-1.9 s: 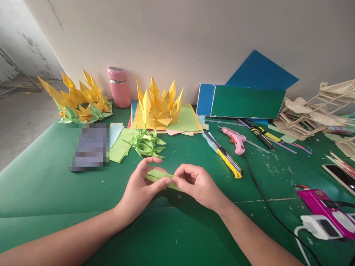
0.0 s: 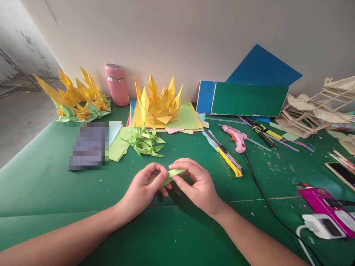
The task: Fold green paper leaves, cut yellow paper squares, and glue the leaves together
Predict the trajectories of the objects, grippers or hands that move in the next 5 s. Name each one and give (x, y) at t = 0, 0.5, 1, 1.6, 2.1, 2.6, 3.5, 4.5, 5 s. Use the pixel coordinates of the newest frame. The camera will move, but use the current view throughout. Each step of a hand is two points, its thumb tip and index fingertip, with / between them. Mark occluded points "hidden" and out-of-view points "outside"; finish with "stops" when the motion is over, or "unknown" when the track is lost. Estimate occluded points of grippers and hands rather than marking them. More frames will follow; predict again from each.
folded green paper leaf piece: (170, 175) (168, 179) (169, 180) (172, 175) (169, 174) (168, 174) (165, 175) stops
left hand: (172, 169)/(166, 177) (173, 172)/(167, 180) (175, 176)/(166, 183) (174, 177)/(165, 179) (174, 171)/(164, 176) (175, 172)/(172, 170) (176, 175)/(172, 170) (170, 169)/(169, 165) (171, 170)/(169, 167)
right hand: (175, 175)/(169, 172) (174, 176)/(170, 179) (174, 177)/(170, 181) (173, 176)/(172, 167) (174, 177)/(174, 179) (174, 178)/(170, 182) (173, 184)/(174, 177) (170, 193)/(166, 177) (172, 177)/(173, 174)

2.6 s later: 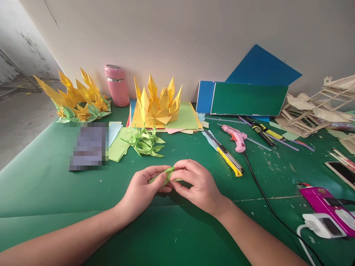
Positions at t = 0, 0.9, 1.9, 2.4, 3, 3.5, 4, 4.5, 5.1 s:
left hand: (175, 172)/(172, 170) (175, 175)/(171, 170) (170, 169)/(169, 165) (170, 170)/(168, 168) (171, 171)/(168, 171) (171, 170)/(170, 168) (168, 169)/(168, 169) (169, 168)/(169, 165) (171, 171)/(171, 175)
right hand: (174, 178)/(170, 183) (173, 184)/(174, 177) (170, 193)/(166, 177) (172, 177)/(173, 174) (169, 182)/(170, 173) (177, 171)/(172, 169) (179, 176)/(163, 179) (173, 177)/(171, 169) (171, 178)/(171, 180)

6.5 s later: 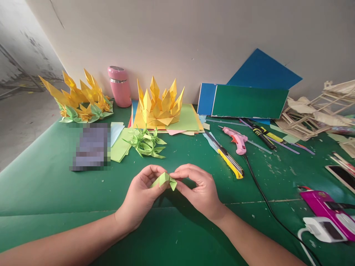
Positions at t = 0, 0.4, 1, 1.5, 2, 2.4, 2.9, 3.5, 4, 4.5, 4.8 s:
left hand: (173, 177)/(165, 176) (172, 178)/(165, 178) (175, 182)/(169, 179) (181, 184)/(172, 179) (177, 183)/(166, 178) (179, 185)/(166, 180) (176, 179)/(167, 175) (178, 183)/(169, 178) (178, 183)/(167, 176) (175, 181)/(167, 176) (176, 179)/(165, 174)
right hand: (172, 180)/(170, 180) (173, 182)/(174, 185) (177, 179)/(177, 182) (177, 175)/(182, 182) (172, 184)/(176, 185) (173, 182)/(182, 187) (172, 184)/(172, 165) (179, 183)/(176, 186) (180, 184)/(181, 189) (173, 178)/(180, 172) (175, 178)/(181, 174)

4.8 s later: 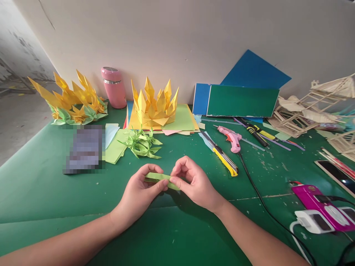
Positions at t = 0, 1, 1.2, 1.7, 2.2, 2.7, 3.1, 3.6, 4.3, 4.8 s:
folded green paper leaf piece: (163, 180) (164, 177) (167, 184) (165, 185) (162, 177) (159, 176) (161, 184) (160, 184) (161, 157) (158, 159)
left hand: (171, 179)/(161, 175) (170, 179)/(161, 171) (170, 181)/(161, 172) (170, 177)/(166, 180) (165, 177)/(163, 180) (163, 174)/(163, 178) (163, 178)/(165, 186) (168, 176)/(164, 183) (164, 157)/(159, 154) (155, 157)/(159, 158)
right hand: (170, 178)/(177, 174) (168, 183)/(176, 182) (169, 188)/(177, 188) (168, 186)/(175, 190) (165, 180)/(177, 190) (164, 176)/(172, 190) (164, 181)/(172, 196) (165, 184)/(171, 199) (168, 147)/(170, 151) (166, 156)/(163, 154)

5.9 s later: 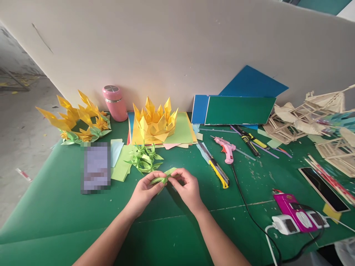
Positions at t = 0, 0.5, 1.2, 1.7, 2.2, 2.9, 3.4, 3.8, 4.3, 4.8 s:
folded green paper leaf piece: (164, 178) (164, 176) (162, 177) (168, 175) (167, 180) (168, 182) (168, 185) (168, 187) (168, 185) (168, 188)
left hand: (166, 181)/(166, 177) (168, 180)/(163, 175) (165, 180)/(163, 175) (165, 178)/(165, 177) (165, 182)/(167, 178) (166, 185)/(167, 184) (164, 180)/(167, 186) (171, 192)/(168, 187) (164, 187)/(169, 189) (168, 190)/(171, 186)
right hand: (169, 177)/(171, 178) (168, 178)/(168, 180) (163, 182)/(166, 179) (170, 180)/(169, 181) (175, 178)/(172, 182) (174, 181)/(173, 185) stops

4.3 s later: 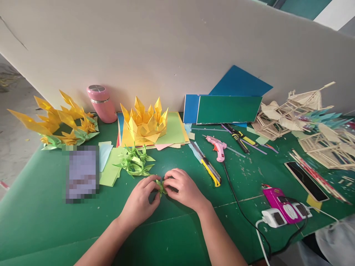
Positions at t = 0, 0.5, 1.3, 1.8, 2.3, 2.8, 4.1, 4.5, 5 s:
folded green paper leaf piece: (161, 188) (161, 191) (163, 190) (162, 193) (157, 189) hidden (147, 174) stops
yellow origami crown: (144, 125) (144, 125) (144, 125) (144, 125) (144, 125) (144, 125) (136, 121) (136, 118) (137, 117)
green and yellow paper sheets: (169, 130) (169, 130) (169, 130) (169, 130) (169, 130) (169, 130) (166, 117) (167, 113) (165, 116)
left hand: (156, 191)/(161, 192) (160, 194)/(163, 189) (158, 191)/(161, 193) (159, 190)/(160, 195) (150, 185)/(154, 190) (140, 176)/(141, 180) (158, 147)/(163, 140) (149, 138)/(160, 132) (149, 141)/(157, 126)
right hand: (166, 185)/(164, 190) (167, 186)/(165, 190) (167, 188)/(165, 191) (166, 188)/(165, 194) (161, 183)/(157, 189) (189, 147)/(186, 143) (185, 113)/(183, 108) (188, 126)/(185, 123) (177, 137)/(177, 130)

